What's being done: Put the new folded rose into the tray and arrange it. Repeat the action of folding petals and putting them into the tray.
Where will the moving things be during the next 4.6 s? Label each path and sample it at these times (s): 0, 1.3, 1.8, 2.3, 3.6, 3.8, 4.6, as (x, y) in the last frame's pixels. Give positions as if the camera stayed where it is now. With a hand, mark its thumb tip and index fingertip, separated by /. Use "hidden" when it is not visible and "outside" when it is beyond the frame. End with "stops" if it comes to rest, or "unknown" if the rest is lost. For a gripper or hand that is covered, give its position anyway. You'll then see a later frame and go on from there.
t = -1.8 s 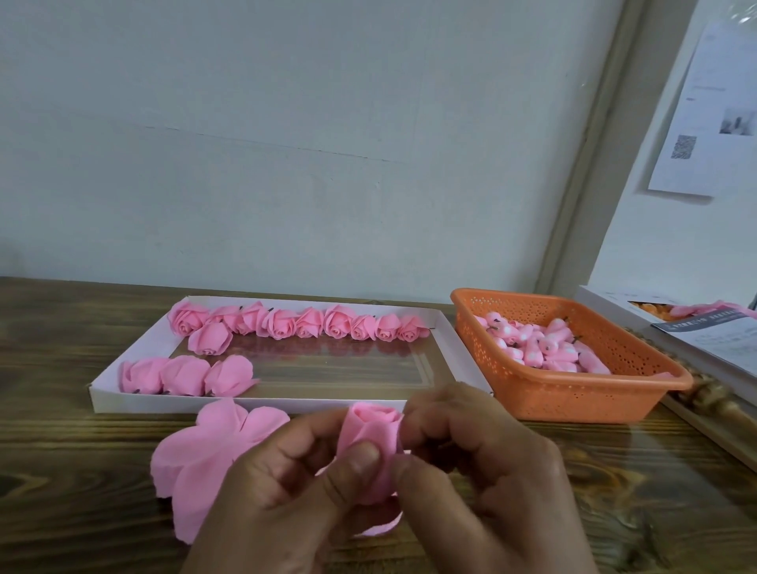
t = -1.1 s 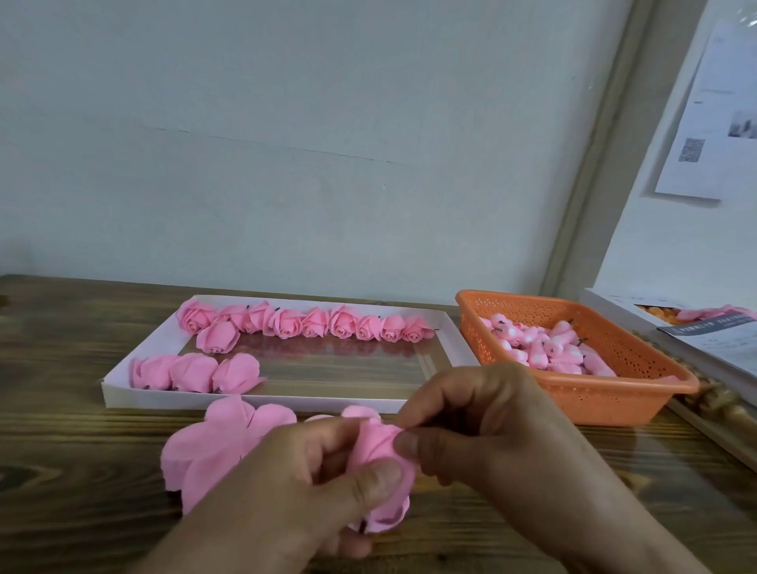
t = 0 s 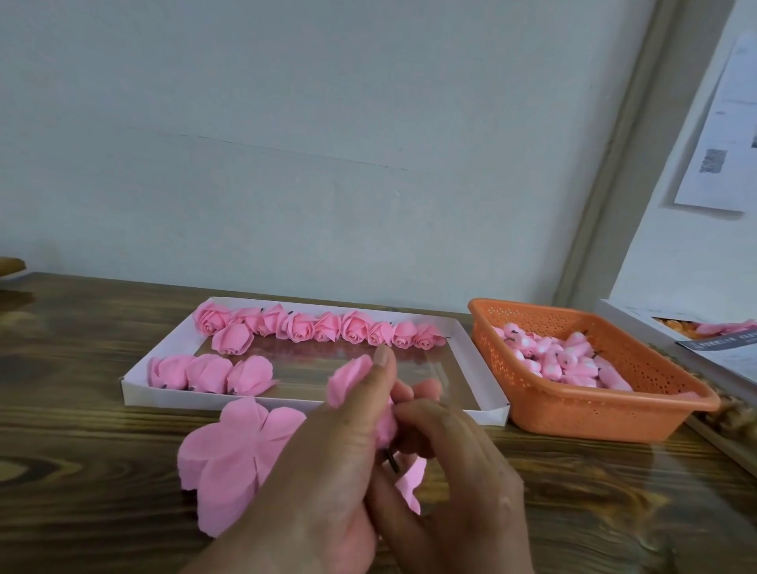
folded pink rose: (358, 393) (384, 417) (384, 417) (299, 346) (287, 394) (287, 394) hidden
left hand: (397, 363)/(416, 404) (445, 378)/(449, 416) (455, 401)/(449, 452) (321, 291)/(314, 337) (292, 368)/(301, 370) (295, 366)/(301, 371) (309, 368)/(299, 363)
right hand: (368, 438)/(383, 416) (347, 495)/(361, 427) (404, 496)/(385, 475) (436, 442)/(447, 418) (481, 383)/(486, 367) (566, 341)/(573, 339) (564, 381)/(571, 357)

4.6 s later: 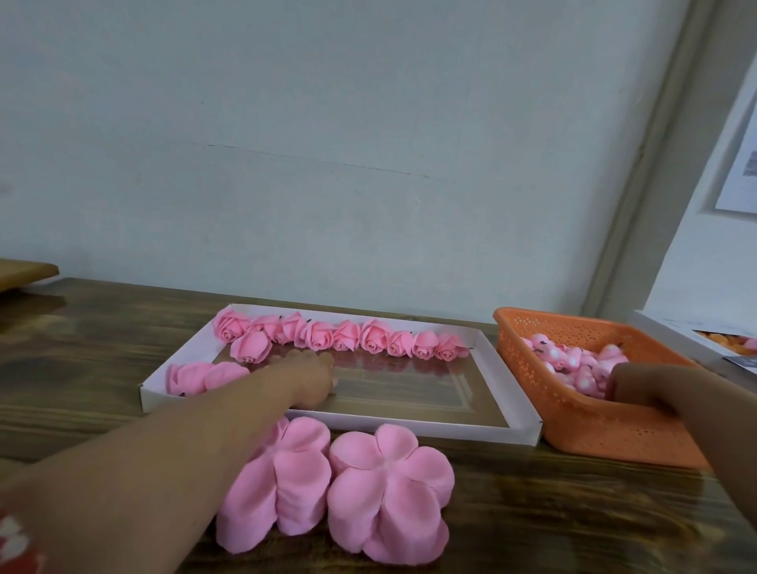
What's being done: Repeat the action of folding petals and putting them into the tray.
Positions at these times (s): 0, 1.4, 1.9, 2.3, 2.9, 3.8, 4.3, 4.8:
pink rosebud core with stem: hidden (617, 311) (545, 301) (484, 328) (465, 340) (463, 319) (426, 355) (432, 357)
pink five-petal sheet: (277, 456) (277, 456) (268, 474) (270, 466) (290, 421) (376, 397) (380, 395) (393, 395)
left hand: (329, 376)/(318, 371) (288, 421)/(300, 409) (292, 442)/(290, 443) (308, 437)/(313, 419) (309, 362)/(291, 365) (358, 337)/(364, 349) (365, 337)/(375, 350) (392, 364)/(394, 369)
right hand: (599, 397)/(606, 371) (613, 319)/(624, 330) (535, 295)/(537, 313) (475, 323)/(481, 338) (458, 349)/(458, 350) (456, 325)/(450, 320) (420, 372)/(408, 346) (422, 369)/(416, 346)

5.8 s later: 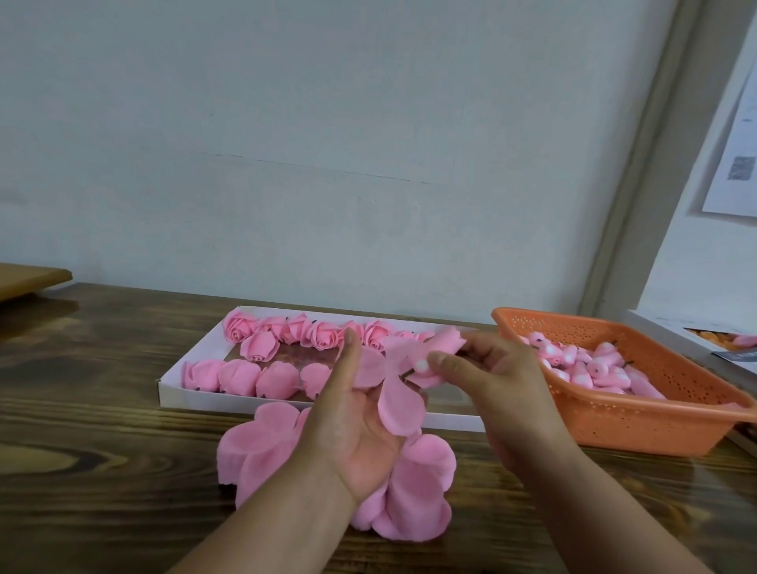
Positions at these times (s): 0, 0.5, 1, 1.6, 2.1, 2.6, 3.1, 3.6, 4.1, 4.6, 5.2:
pink rosebud core with stem: (438, 349) (435, 351) (423, 364) (421, 354) (424, 359) (445, 371) (426, 384) (420, 401) (419, 403) (430, 389) (429, 397)
pink five-petal sheet: (397, 376) (390, 378) (397, 378) (395, 376) (399, 385) (421, 400) (416, 410) (412, 428) (410, 432) (427, 429) (430, 429)
left hand: (358, 324)/(425, 348) (378, 359)/(403, 356) (377, 362)/(413, 361) (387, 362)/(422, 346) (395, 358)/(435, 350) (402, 356)/(430, 365) (421, 386)/(443, 378) (421, 400)/(431, 392) (404, 399)/(414, 407) (437, 421)/(445, 422) (434, 419)/(445, 422)
right hand: (430, 358)/(422, 350) (423, 361)/(423, 332) (406, 366)/(412, 350) (407, 370)/(406, 347) (413, 376)/(410, 357) (441, 385)/(431, 371) (424, 399)/(403, 379) (416, 415)/(399, 388) (413, 408)/(411, 387) (424, 398)/(436, 393) (439, 402)/(423, 392)

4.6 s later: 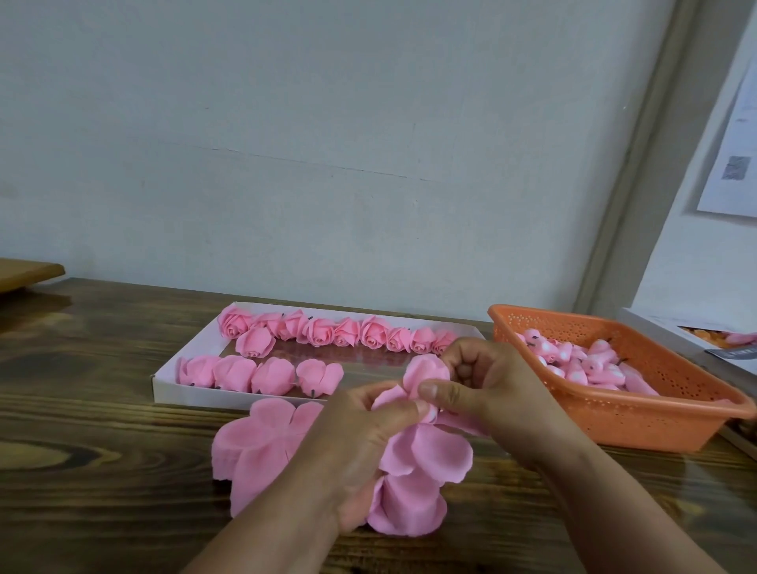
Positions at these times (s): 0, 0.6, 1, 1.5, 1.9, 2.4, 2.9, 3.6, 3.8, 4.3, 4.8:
pink rosebud core with stem: (426, 385) (425, 392) (423, 398) (413, 405) (415, 409) (419, 419) (420, 410) (423, 417) (423, 423) (432, 393) (418, 421)
pink five-petal sheet: (423, 424) (426, 424) (415, 421) (404, 426) (410, 430) (424, 450) (415, 435) (421, 447) (420, 455) (414, 409) (410, 427)
left hand: (433, 416)/(441, 417) (430, 414)/(441, 417) (416, 419)/(422, 412) (381, 399)/(395, 402) (394, 408)/(421, 416) (402, 412)/(409, 427) (394, 394)/(412, 411) (421, 411)/(422, 445) (421, 416)/(430, 448) (426, 418)/(440, 417) (400, 398)/(425, 416)
right hand: (421, 393)/(432, 389) (435, 397)/(419, 387) (421, 415)/(410, 400) (407, 425)/(399, 392) (412, 421)/(399, 408) (418, 429)/(414, 414) (419, 421)/(423, 408) (421, 421)/(414, 411) (417, 430)/(408, 417) (432, 399)/(422, 390) (414, 417)/(405, 413)

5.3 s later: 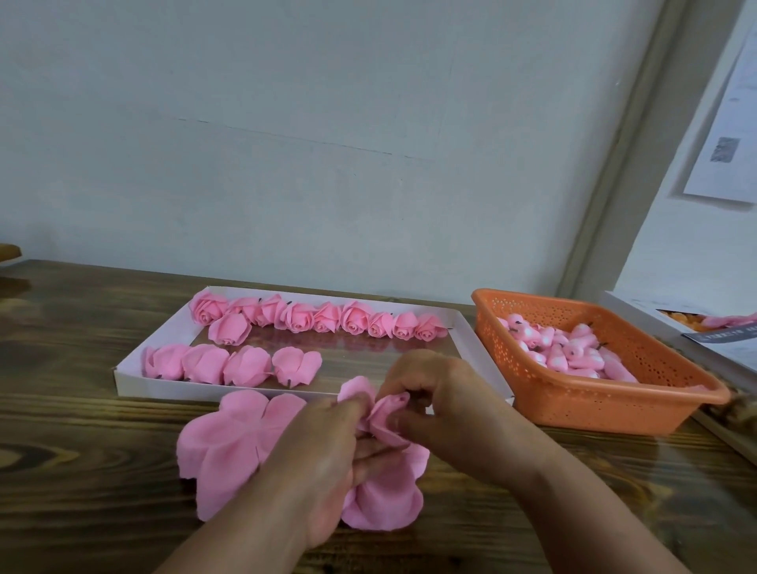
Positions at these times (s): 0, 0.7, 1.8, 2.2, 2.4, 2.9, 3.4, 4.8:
pink rosebud core with stem: (389, 418) (398, 410) (402, 397) (402, 402) (401, 404) (396, 399) (394, 394) (389, 414)
pink five-petal sheet: (378, 421) (398, 421) (401, 425) (411, 432) (404, 428) (393, 427) (387, 423) (388, 435)
left hand: (372, 399)/(397, 416) (368, 367)/(408, 395) (399, 403)/(413, 403) (435, 433)/(429, 414) (383, 406)/(414, 422) (366, 398)/(389, 415) (389, 401)/(393, 402) (384, 330)/(407, 391)
right hand: (381, 414)/(378, 419) (395, 412)/(397, 394) (405, 406)/(390, 395) (404, 386)/(404, 393) (407, 391)/(410, 400) (407, 389)/(407, 400) (399, 386)/(389, 385) (387, 402)/(379, 392)

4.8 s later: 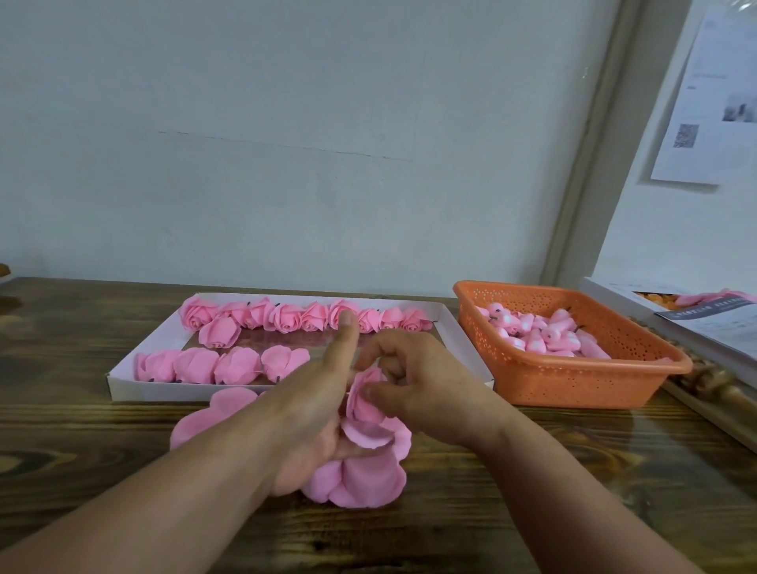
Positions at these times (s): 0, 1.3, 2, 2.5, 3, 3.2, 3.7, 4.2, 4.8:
pink rosebud core with stem: (369, 398) (381, 381) (381, 402) (385, 401) (387, 411) (383, 406) (389, 435) (387, 429) (373, 447)
pink five-petal sheet: (368, 418) (369, 411) (368, 424) (375, 416) (376, 430) (376, 432) (379, 453) (378, 450) (365, 464)
left hand: (359, 320)/(388, 378) (385, 394)/(399, 408) (388, 414)/(401, 422) (340, 442)/(392, 413) (319, 479)/(381, 416) (373, 458)/(391, 410) (384, 440)/(389, 452) (378, 440)/(390, 447) (375, 452)/(382, 464)
right hand: (366, 387)/(357, 377) (389, 371)/(380, 377) (379, 392)/(368, 381) (393, 383)/(390, 382) (391, 394)/(389, 394) (388, 389)/(383, 389) (380, 411)/(369, 412) (371, 403)/(371, 407) (372, 409)/(355, 419)

